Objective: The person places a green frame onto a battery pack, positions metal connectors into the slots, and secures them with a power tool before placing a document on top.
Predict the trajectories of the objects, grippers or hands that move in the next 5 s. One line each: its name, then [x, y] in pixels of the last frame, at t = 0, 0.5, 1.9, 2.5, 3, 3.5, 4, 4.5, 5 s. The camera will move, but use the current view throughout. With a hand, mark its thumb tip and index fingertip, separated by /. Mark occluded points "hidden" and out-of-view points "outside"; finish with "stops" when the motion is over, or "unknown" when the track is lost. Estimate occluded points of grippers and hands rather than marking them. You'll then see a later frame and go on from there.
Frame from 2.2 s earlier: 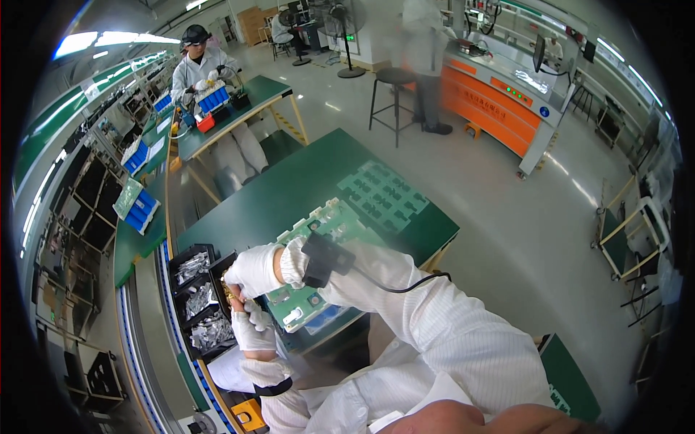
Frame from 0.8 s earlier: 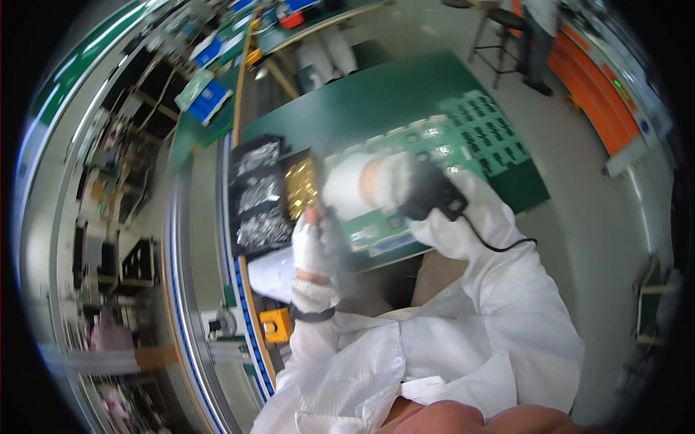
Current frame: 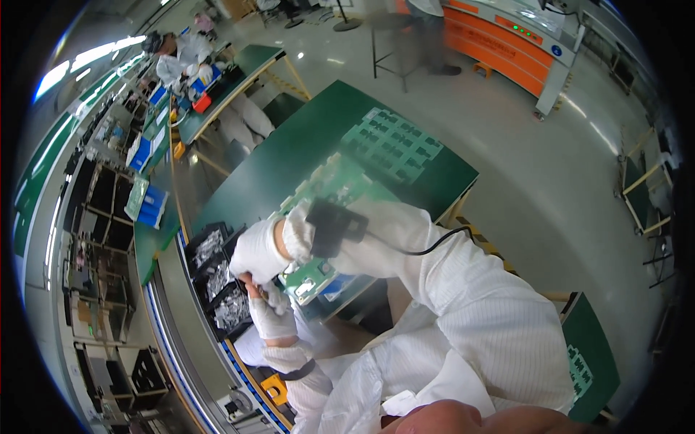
teal cordless power screwdriver: [254, 244] [254, 244] [263, 279] [245, 147] [218, 189] [261, 123] [230, 125] [221, 134] [223, 142]
left hand: [249, 282]/[254, 270] [269, 291]/[264, 277] [276, 308]/[282, 288] [283, 293]/[265, 280] [253, 278]/[270, 261] [272, 256]/[278, 247] [297, 248]/[295, 241] stops
right hand: [262, 278]/[256, 274] [306, 275]/[306, 271] [286, 265]/[269, 254] [221, 238]/[219, 213] [224, 186]/[210, 217] [248, 144]/[238, 159] [212, 177]/[220, 165] [207, 184]/[213, 173] [207, 194]/[205, 185]

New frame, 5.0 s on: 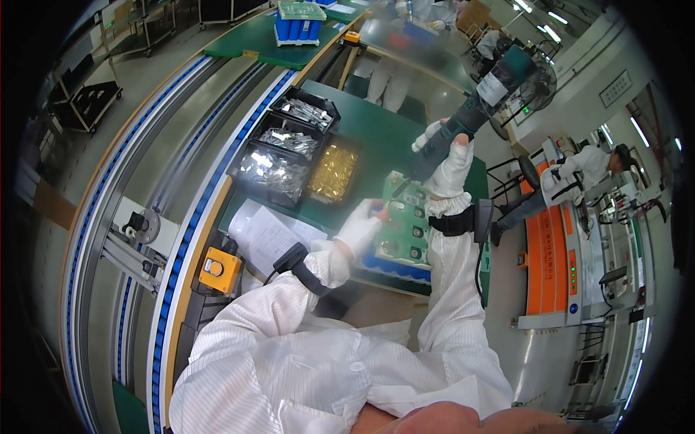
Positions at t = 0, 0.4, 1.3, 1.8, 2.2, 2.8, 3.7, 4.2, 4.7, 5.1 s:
teal cordless power screwdriver: [467, 119] [464, 110] [479, 148] [475, 159] [472, 146] [348, 206] [354, 196] [358, 190] stops
paper document in clear sleeve: [269, 238] [269, 238] [269, 238] [269, 238] [269, 238] [269, 238] [269, 238] [269, 238] [290, 249] [293, 251]
left hand: [387, 211]/[383, 205] [389, 211]/[384, 204] [386, 210]/[382, 203] [386, 211]/[383, 203] [373, 200]/[370, 188] [343, 233]/[334, 214] [466, 287]/[492, 254] [375, 309]/[385, 282] [269, 261]/[271, 261] [274, 267]/[274, 271]
right hand: [464, 138]/[445, 121] [456, 138]/[438, 124] [478, 183]/[442, 155] [474, 203]/[434, 175] [466, 173]/[433, 151] [420, 167]/[426, 159] [398, 184]/[402, 178] [366, 279]/[364, 269] [331, 273]/[328, 274] [336, 262]/[333, 279]

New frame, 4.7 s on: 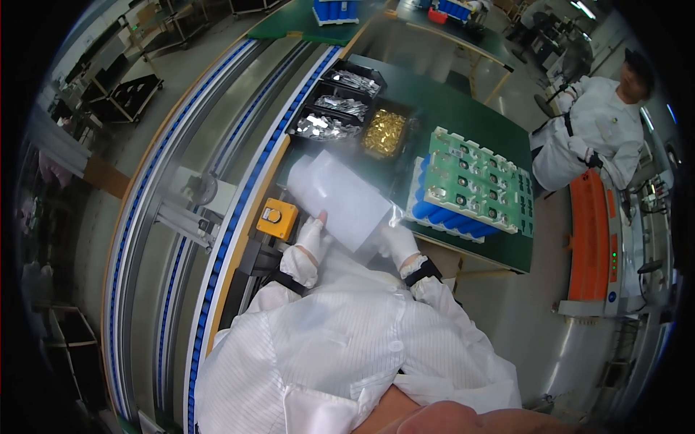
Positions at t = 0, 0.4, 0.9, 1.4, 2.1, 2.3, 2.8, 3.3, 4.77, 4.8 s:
left hand: [322, 215]/[323, 218] [327, 219]/[326, 223] [315, 204]/[311, 198] [319, 232]/[319, 236] [348, 91]/[345, 83] [363, 96]/[358, 85] [356, 82]/[354, 82] [347, 74]/[345, 76] stops
right hand: [381, 226]/[378, 229] [386, 215]/[383, 232] [385, 212]/[383, 221] [434, 199]/[440, 201] [431, 114]/[433, 122] [439, 122]/[440, 131] stops

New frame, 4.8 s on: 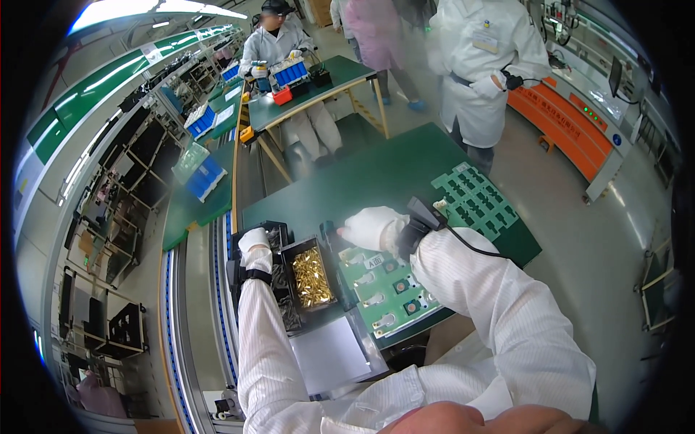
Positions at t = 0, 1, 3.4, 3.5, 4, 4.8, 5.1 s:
left hand: [260, 235]/[261, 236] [260, 247]/[258, 247] [323, 282]/[324, 263] [324, 306]/[327, 286] [356, 363]/[366, 352] [364, 367]/[371, 354] [363, 365]/[367, 349]
right hand: [343, 230]/[353, 231] [338, 233]/[348, 233] [310, 269]/[292, 253] [312, 291]/[300, 286] [352, 386]/[341, 362] unknown

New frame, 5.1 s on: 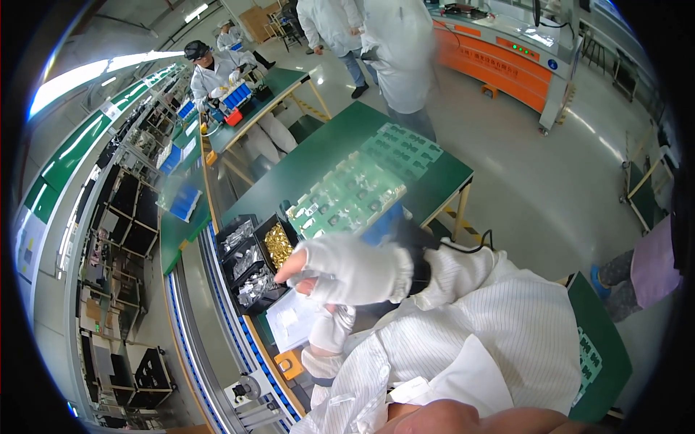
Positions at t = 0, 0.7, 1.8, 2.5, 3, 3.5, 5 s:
left hand: [330, 299]/[332, 286] [317, 292]/[332, 294] [337, 286]/[346, 279] [338, 269]/[341, 263] [337, 260]/[342, 257] [334, 259]/[340, 252] [267, 282]/[261, 278]
right hand: [304, 295]/[289, 278] [325, 293]/[325, 306] [356, 317]/[337, 296] [350, 261]/[349, 255] [354, 254]/[348, 250] [351, 254]/[350, 250] [332, 209]/[336, 207]

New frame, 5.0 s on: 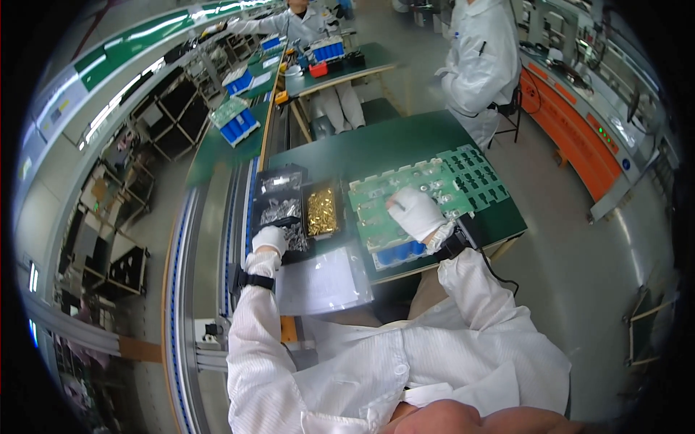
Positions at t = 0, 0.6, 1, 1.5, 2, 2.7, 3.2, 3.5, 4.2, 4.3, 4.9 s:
bunch of silver metal connector strips: hidden hidden hidden hidden [273, 224] [339, 246] [342, 242] [341, 239] [351, 246] [350, 245] [348, 251]
left hand: [286, 242]/[281, 236] [284, 247]/[278, 236] [279, 239]/[281, 234] [276, 235]/[273, 234] [270, 225]/[270, 223] [349, 246]/[353, 238] [351, 244]/[354, 239] [354, 240]/[356, 239] [366, 245]/[363, 247] stops
right hand: [391, 204]/[394, 203] [382, 207]/[385, 206] [383, 206]/[386, 207] [383, 205]/[386, 205] [387, 203]/[391, 202] [373, 240]/[372, 234] [388, 182]/[385, 175] [364, 220]/[355, 216] [396, 167]/[396, 164] [396, 168]/[396, 164] [394, 171]/[392, 172]

